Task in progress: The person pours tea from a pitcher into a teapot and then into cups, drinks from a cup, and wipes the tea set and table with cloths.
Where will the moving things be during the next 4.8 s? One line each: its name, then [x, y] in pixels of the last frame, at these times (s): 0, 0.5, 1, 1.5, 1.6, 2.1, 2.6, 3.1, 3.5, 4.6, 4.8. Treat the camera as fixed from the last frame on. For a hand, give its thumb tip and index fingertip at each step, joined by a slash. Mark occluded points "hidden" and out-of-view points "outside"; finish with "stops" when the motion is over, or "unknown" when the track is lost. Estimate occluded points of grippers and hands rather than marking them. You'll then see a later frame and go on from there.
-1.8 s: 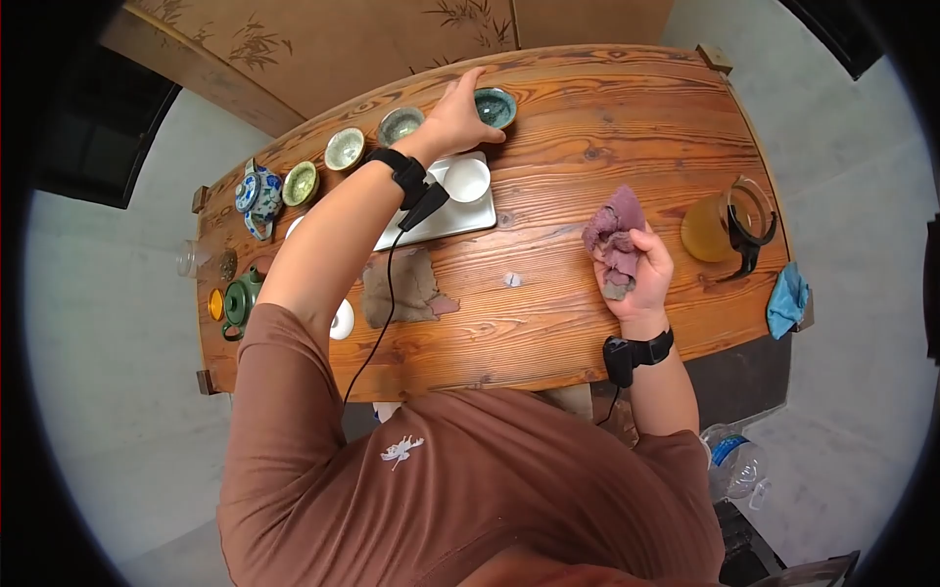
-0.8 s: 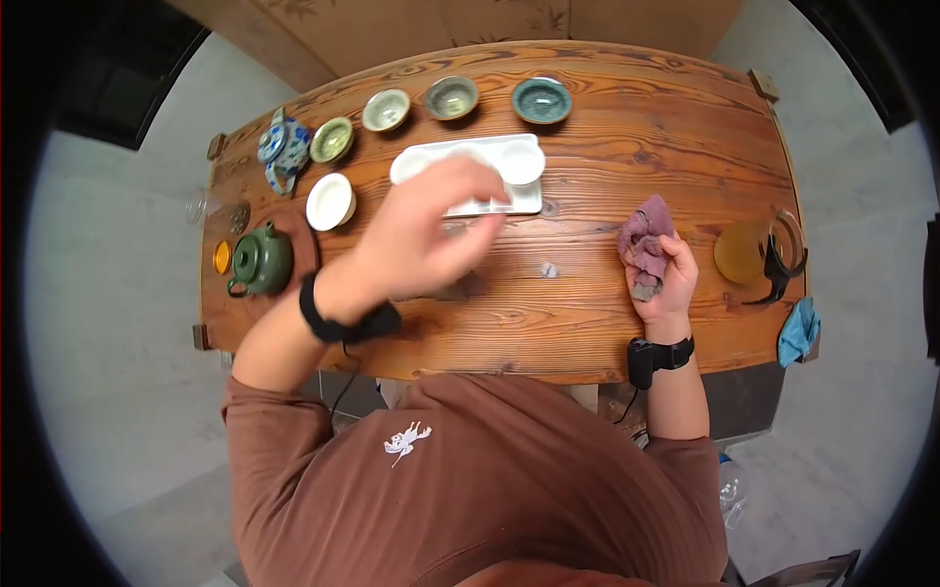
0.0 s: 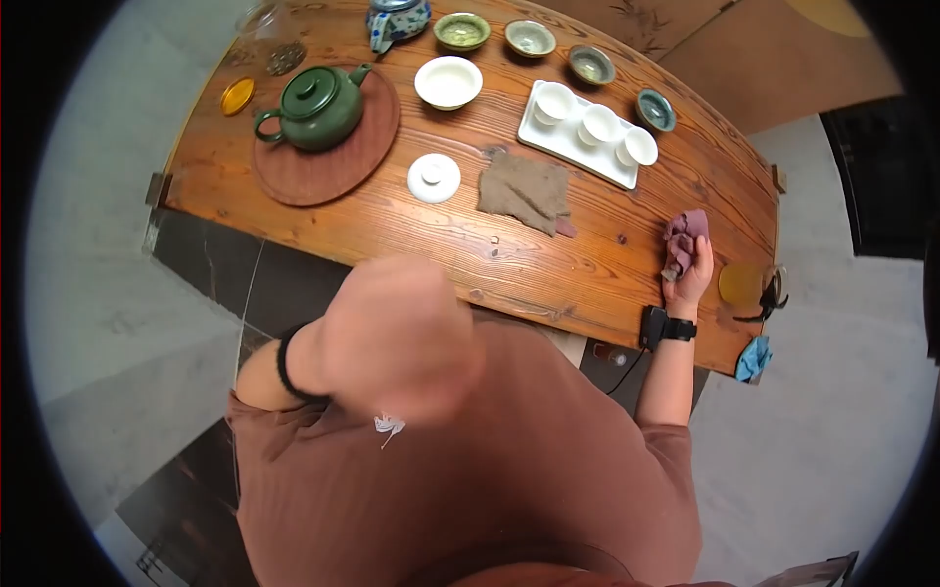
brown cloth with pink underside: [524, 192] [524, 192] [524, 192] [524, 192] [524, 192] [513, 191] [511, 181] [435, 165] [449, 171] [479, 264] [487, 261]
green teapot lid: [310, 92] [310, 92] [310, 92] [310, 92] [310, 92] [312, 89] [310, 83] [393, 158] [415, 205] [451, 235] [452, 207]
left hand: [456, 358]/[456, 360] [464, 243]/[462, 241] [468, 249]/[465, 245] [379, 188]/[374, 182] [325, 158]/[319, 150] [306, 102]/[293, 79] [303, 91]/[292, 71] [384, 184]/[391, 137] [402, 227]/[410, 176] [392, 259]/[433, 204] [399, 224]/[428, 167]
right hand: [701, 237]/[694, 225] [684, 234]/[675, 220] [690, 242]/[682, 227] [581, 226]/[581, 191] [532, 224]/[531, 183] [515, 208]/[522, 188] [497, 182]/[497, 154] [445, 181]/[427, 152] [453, 167]/[424, 137] [473, 194]/[434, 212] [472, 186]/[432, 210]

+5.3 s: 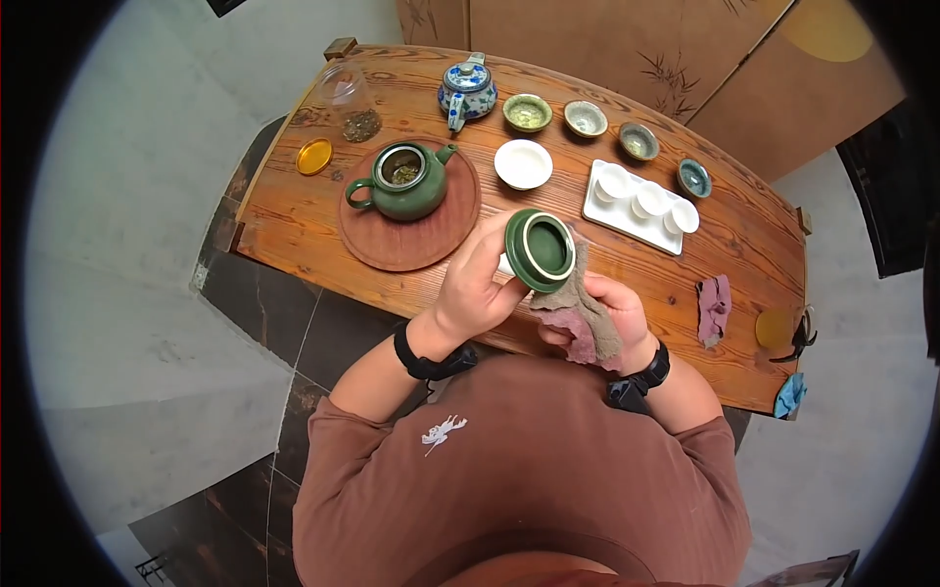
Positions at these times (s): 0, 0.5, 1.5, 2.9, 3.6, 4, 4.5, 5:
brown cloth with pink underside: [580, 313] [587, 291] [601, 278] [540, 212] [585, 243] [548, 246] [500, 293] [501, 297]
green teapot lid: [540, 249] [469, 228] [408, 165] [375, 170] stops
green teapot: [407, 183] [407, 183] [407, 183] [484, 233] [518, 250] [537, 320] [551, 377] [529, 310]
left hand: [534, 269]/[530, 222] [467, 249]/[456, 217] [404, 168]/[404, 147] [386, 204]/[380, 203] [424, 236]/[404, 233] [470, 277]/[432, 270] [479, 320]/[441, 302] [430, 269]/[399, 268]
right hand: [588, 271]/[548, 275] [606, 267]/[571, 272] [617, 259]/[592, 258] [526, 243]/[543, 195] [576, 258]/[595, 225] [560, 239]/[552, 237] [502, 278]/[485, 298] [612, 300]/[603, 257]

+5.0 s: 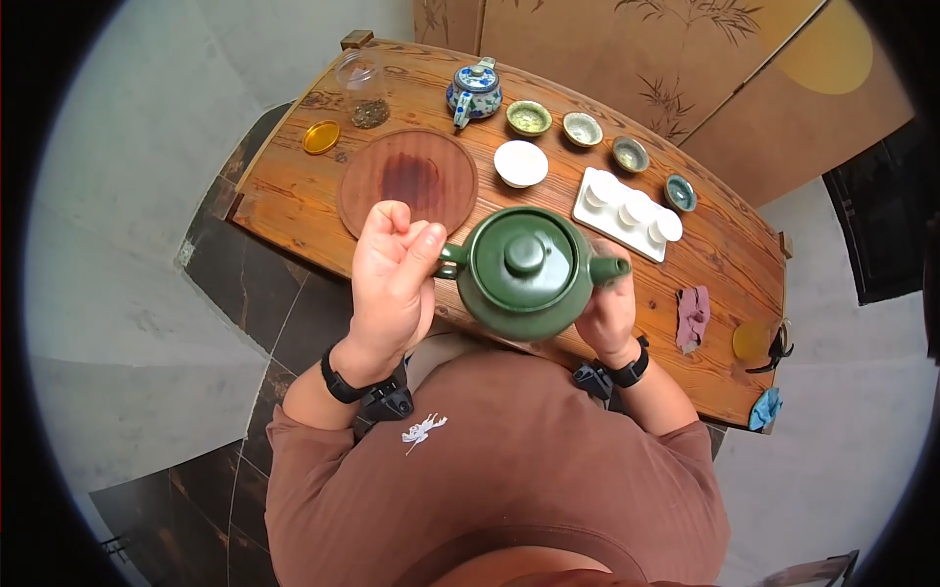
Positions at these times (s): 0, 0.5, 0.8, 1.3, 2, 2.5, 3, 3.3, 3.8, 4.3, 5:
brown cloth with pink underside: [499, 261] [502, 258] [492, 279] [621, 255] [568, 260] [474, 175] [599, 263] [598, 266] [609, 262] [631, 258] [662, 250]
green teapot: [524, 276] [544, 230] [530, 235] [467, 212] [355, 188] [327, 203] [393, 164] stops
white gaiwan bowl: [520, 163] [520, 163] [520, 163] [520, 163] [520, 163] [520, 163] [520, 163] [520, 163] [520, 163] [532, 162] [634, 260]
left hand: [437, 227]/[408, 224] [465, 217]/[439, 215] [459, 224]/[439, 222] [394, 197]/[373, 200] [300, 200]/[289, 212] [273, 218]/[264, 230] [342, 157]/[327, 165] [346, 159]/[333, 164] [522, 198]/[523, 153] [547, 186]/[522, 130] [636, 310]/[641, 204]
right hand: [599, 284]/[592, 245] [509, 289]/[496, 265] [506, 302]/[492, 284] [625, 254]/[624, 232] [580, 245]/[568, 226] [481, 160]/[465, 149] [615, 259]/[596, 229] [623, 263]/[601, 240] [643, 250]/[614, 224] [657, 256]/[630, 224] [676, 268]/[647, 224]

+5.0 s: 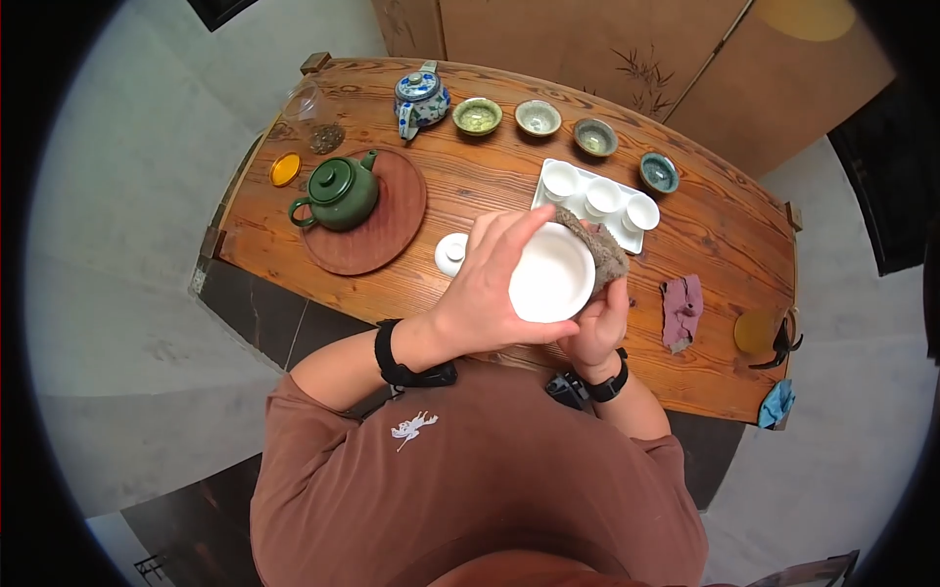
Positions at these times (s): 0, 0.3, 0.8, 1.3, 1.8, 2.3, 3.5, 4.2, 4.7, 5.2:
brown cloth with pink underside: [602, 252] [585, 245] [561, 366] [527, 302] [524, 233] [524, 228] [595, 253] [635, 256] [638, 257] [651, 258]
white gaiwan bowl: [551, 273] [548, 295] [538, 334] [502, 225] [508, 250] [514, 275] [520, 215] [477, 163] [482, 167] [469, 164]
left hand: [566, 328]/[548, 207] [560, 341]/[574, 236] [528, 374]/[571, 297] [545, 257]/[498, 175] [529, 248]/[524, 196] [521, 252]/[531, 204] [543, 245]/[521, 178] [492, 189]/[479, 139] [493, 198]/[494, 136] [553, 206]/[558, 148]
right hand: [619, 273]/[583, 223] [590, 262]/[553, 229] [553, 277]/[512, 289] [549, 266]/[526, 240] [540, 251]/[530, 209] [539, 255]/[526, 221] [623, 232]/[600, 215] [673, 252]/[647, 222] [674, 260]/[655, 222] [685, 267]/[668, 228]

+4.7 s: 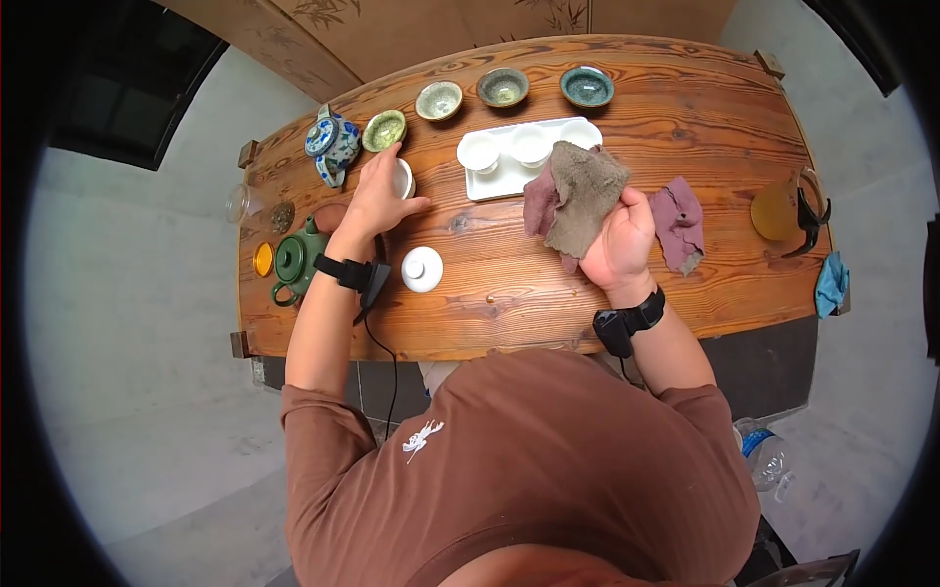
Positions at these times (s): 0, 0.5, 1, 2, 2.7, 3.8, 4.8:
brown cloth with pink underside: [574, 198] [592, 192] [577, 197] [528, 347] [489, 314] [491, 262] [566, 275]
small white teacup: [479, 153] [479, 153] [472, 160] [501, 317] [440, 252] [473, 245] [473, 159]
left hand: [425, 203]/[398, 146] [473, 185]/[448, 127] [496, 172]/[467, 134] [505, 355]/[515, 301] [433, 272]/[431, 223] [451, 234]/[466, 217] [494, 154]/[478, 147]
right hand: [621, 182]/[575, 150] [637, 184]/[597, 149] [603, 188]/[574, 165] [502, 263]/[465, 273] [489, 279]/[460, 253] [498, 238]/[483, 225] [574, 263]/[563, 240]

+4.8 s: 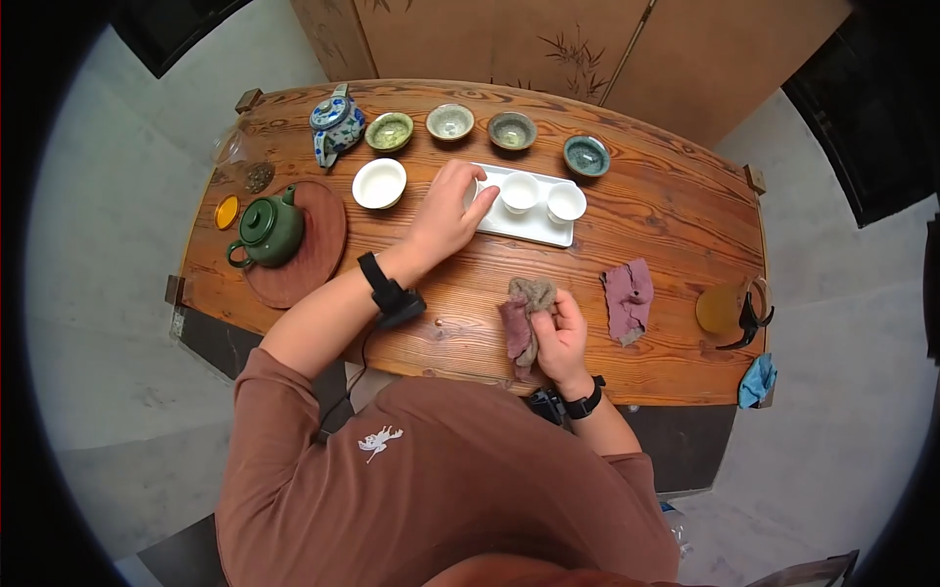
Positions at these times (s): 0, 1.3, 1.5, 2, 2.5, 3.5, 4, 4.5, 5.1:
left hand: [494, 192]/[480, 180] [499, 197]/[492, 164] [486, 193]/[472, 162] [480, 174]/[456, 146] [480, 162]/[463, 136] [469, 134]/[463, 147] [480, 205]/[477, 160] [484, 203]/[492, 151] [521, 206]/[537, 163]
right hand: [535, 310]/[530, 287] [528, 306]/[524, 286] [528, 306]/[522, 287] [528, 305]/[519, 286] [529, 308]/[517, 290] [529, 312]/[516, 295] [524, 304]/[513, 292] [521, 301]/[511, 291] [537, 292]/[522, 283]

